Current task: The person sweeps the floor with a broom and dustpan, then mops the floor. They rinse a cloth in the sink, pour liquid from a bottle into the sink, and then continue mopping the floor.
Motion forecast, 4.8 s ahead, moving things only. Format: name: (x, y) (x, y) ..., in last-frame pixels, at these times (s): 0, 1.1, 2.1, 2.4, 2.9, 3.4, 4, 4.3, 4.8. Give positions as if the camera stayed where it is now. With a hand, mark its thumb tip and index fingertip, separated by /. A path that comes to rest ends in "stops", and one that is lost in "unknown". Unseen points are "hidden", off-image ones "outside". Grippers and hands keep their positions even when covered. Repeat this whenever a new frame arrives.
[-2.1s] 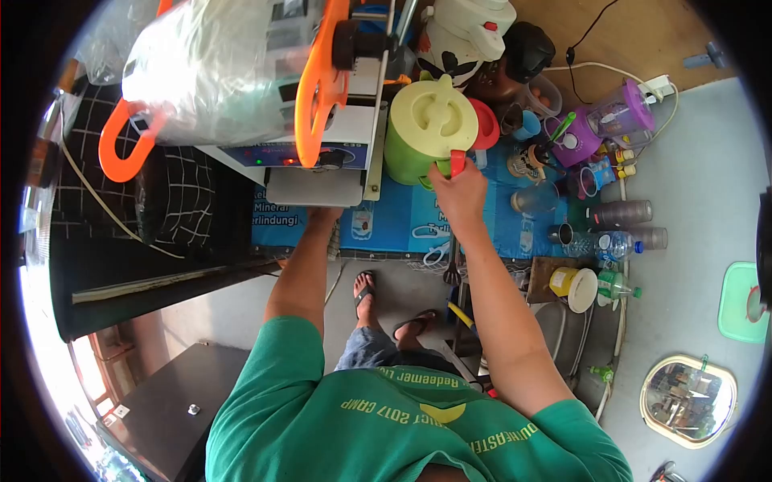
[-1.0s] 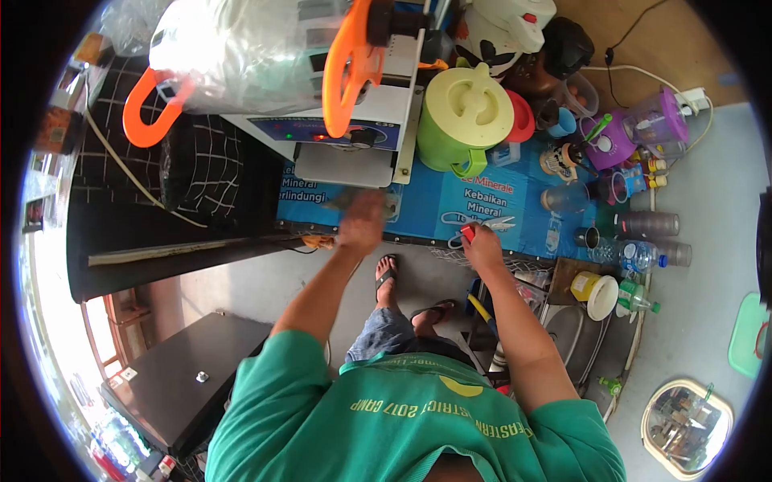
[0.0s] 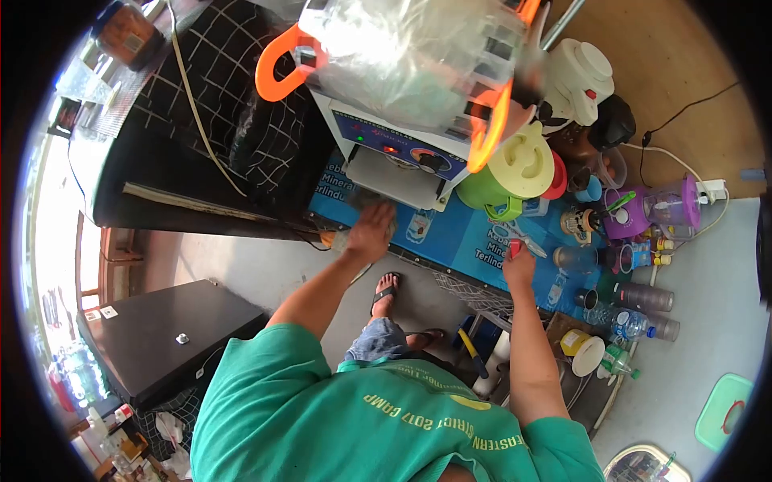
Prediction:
grey-green cloth: (372, 202) (534, 307) (535, 434) (511, 442) hidden hidden hidden hidden hidden
red-handled metal tongs: (515, 249) (466, 468) outside (314, 469) outside outside outside outside outside
left hand: (379, 217)/(378, 198) (551, 283)/(552, 292) (548, 442)/(557, 434) (486, 441)/(496, 447) outside outside outside outside outside
right hand: (509, 246)/(516, 238) (470, 462)/(472, 463) outside (316, 470)/(313, 467) outside outside outside outside outside

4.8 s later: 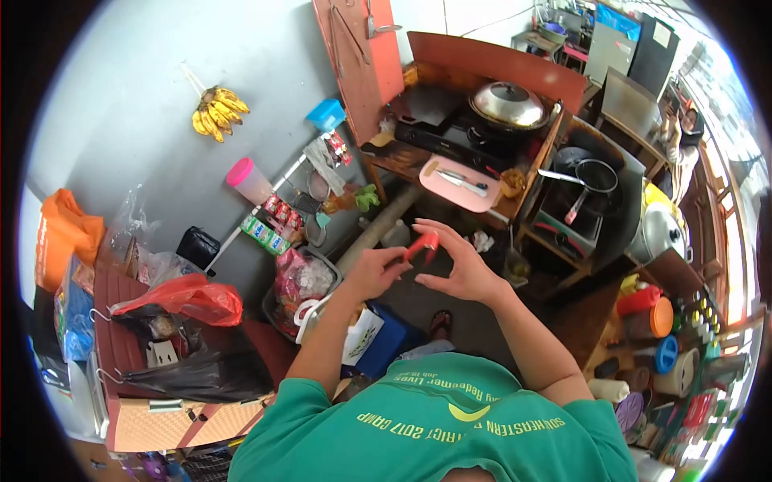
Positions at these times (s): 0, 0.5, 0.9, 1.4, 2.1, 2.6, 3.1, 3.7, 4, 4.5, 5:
red-handled metal tongs: (423, 247) (362, 74) (371, 25) (367, 38) hidden hidden hidden hidden hidden hidden hidden
left hand: (406, 267)/(408, 253) (359, 68)/(357, 78) (367, 11)/(365, 18) (363, 25)/(362, 32) (393, 183)/(394, 187) (391, 354)/(389, 348) (385, 469)/(383, 469) outside outside outside outside
right hand: (425, 277)/(416, 235) (505, 273)/(512, 263) (512, 281)/(522, 279) (507, 287)/(515, 288) (507, 303)/(509, 304) (521, 350)/(524, 348) (459, 361)/(460, 355) (368, 401)/(366, 395) (325, 416)/(327, 413) (299, 396)/(304, 392) (292, 439)/(298, 435)

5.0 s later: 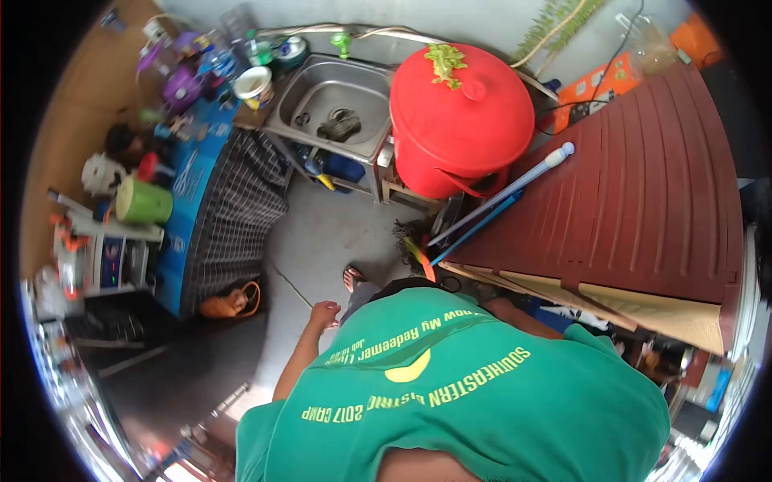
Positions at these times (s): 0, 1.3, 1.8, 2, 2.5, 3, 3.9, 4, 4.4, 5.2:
broom with blue handle: (468, 233) (464, 234) (437, 252) (384, 269) (291, 237) (250, 234) (264, 241) (289, 248) (404, 310) (558, 383)
blue dustpan with yellow handle: (334, 171) (334, 171) (334, 171) (334, 171) (334, 171) (329, 170) (363, 263) (381, 281) (467, 373) (524, 406)
left hand: (340, 304)/(337, 302) (312, 298)/(309, 292) (340, 287)/(337, 278) (363, 252)/(367, 250) (271, 255)/(277, 253) (208, 267)/(213, 257) (200, 232)/(203, 229) (225, 232)/(227, 229) (356, 294)/(366, 291) (552, 383)/(551, 384)
right hand: (482, 311)/(485, 311) (488, 209)/(489, 217) (428, 243)/(431, 252) (381, 265)/(389, 266) (277, 264)/(274, 252) (303, 162)/(314, 160) (351, 301)/(353, 303) (367, 325)/(368, 328) (454, 430)/(449, 430) (521, 436)/(519, 438)

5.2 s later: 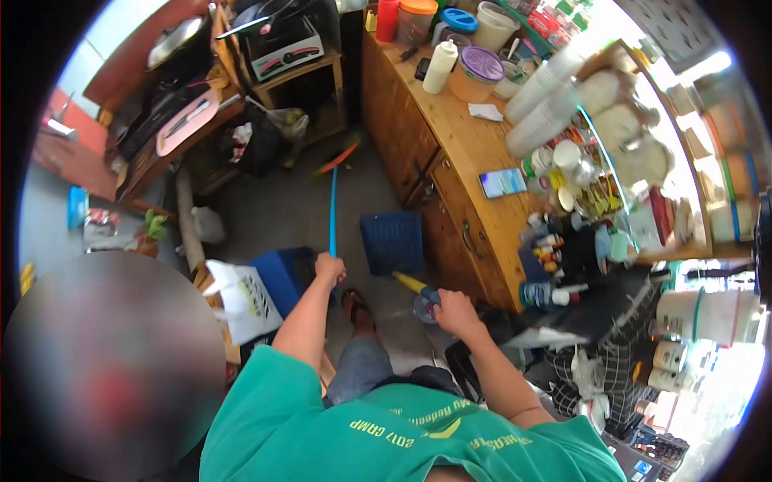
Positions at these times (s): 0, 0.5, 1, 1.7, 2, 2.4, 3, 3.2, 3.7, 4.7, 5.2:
broom with blue handle: (333, 214) (326, 180) (332, 182) (339, 163) (346, 221) (283, 223) (311, 229) (315, 235) (224, 208) (224, 209) (260, 204)
blue dustpan with yellow handle: (393, 246) (373, 217) (370, 210) (383, 216) (387, 215) (377, 215) (352, 207) (355, 211) (322, 205) (278, 190) (284, 188)
left hand: (338, 260)/(340, 260) (311, 222)/(310, 209) (320, 229)/(317, 213) (327, 203)/(325, 191) (317, 280)/(318, 258) (282, 283)/(273, 265) (311, 286)/(303, 269) (299, 302)/(298, 279) (249, 236)/(240, 233) (251, 238)/(239, 238) (287, 236)/(273, 234)
right hand: (436, 306)/(441, 298) (392, 243)/(392, 242) (378, 224)/(378, 222) (402, 240)/(404, 237) (403, 233)/(405, 230) (405, 240)/(404, 238) (368, 210)/(367, 211) (369, 209)/(369, 212) (355, 202)/(351, 200) (292, 166)/(293, 168) (296, 161)/(296, 162)

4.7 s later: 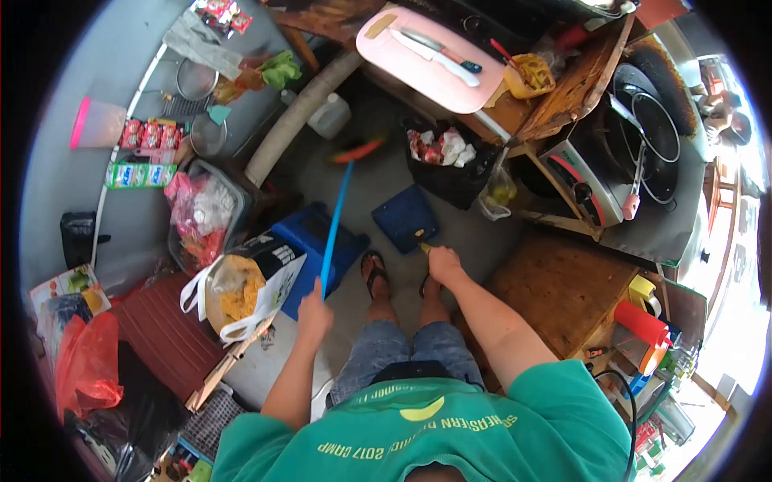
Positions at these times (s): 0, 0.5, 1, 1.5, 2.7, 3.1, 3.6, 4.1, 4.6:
broom with blue handle: (337, 221) (366, 284) (316, 212) (361, 259) (348, 211) (363, 220) (375, 272) (375, 361) (421, 300)
blue dustpan with yellow handle: (407, 219) (412, 224) (405, 220) (412, 216) (412, 222) (416, 253) (425, 280) (431, 327) (400, 364)
left hand: (322, 305)/(315, 278) (345, 375)/(340, 344) (345, 262)/(337, 256) (347, 337)/(341, 308) (319, 287)/(317, 258) (342, 274)/(339, 259) (322, 322)/(330, 300) (311, 381)/(318, 370) (377, 325)/(386, 312)
right hand: (436, 258)/(435, 255) (445, 259)/(444, 255) (444, 258)/(443, 256) (443, 261)/(444, 253) (447, 280)/(445, 272) (429, 306)/(430, 300) (427, 333)/(431, 327) (421, 362)/(426, 357) (372, 409)/(382, 400)

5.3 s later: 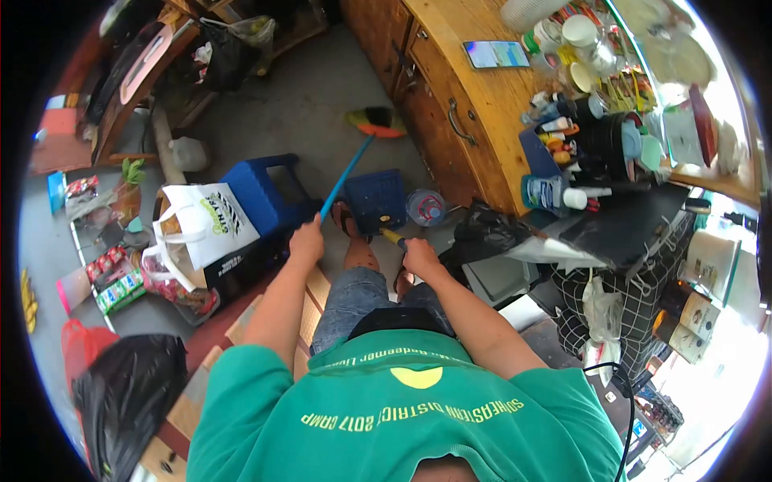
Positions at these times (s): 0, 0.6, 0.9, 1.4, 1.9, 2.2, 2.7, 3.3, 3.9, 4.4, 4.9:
broom with blue handle: (346, 175) (316, 227) (338, 242) (352, 334) (381, 320) (400, 389) (372, 349) (388, 415) (450, 396) (472, 394) (479, 387)
blue dustpan with yellow handle: (376, 202) (381, 272) (375, 288) (400, 306) (419, 304) (422, 306) (413, 342) (419, 363) (479, 364) (504, 351) (514, 352)
left hand: (316, 229)/(319, 215) (314, 295)/(308, 270) (338, 291)/(335, 272) (338, 381)/(335, 362) (379, 369)/(373, 353) (388, 441)/(383, 424) (376, 389)/(369, 377) (376, 457)/(375, 451) (408, 426)/(414, 414) (443, 429)/(445, 414) (457, 426)/(456, 413)
right hand: (410, 254)/(407, 242) (413, 308)/(412, 299) (414, 329)/(411, 321) (424, 346)/(424, 339) (440, 333)/(441, 328) (433, 334)/(439, 322) (434, 368)/(435, 361) (442, 383)/(442, 377) (506, 392)/(504, 384) (518, 372)/(515, 369) (535, 369)/(532, 368)

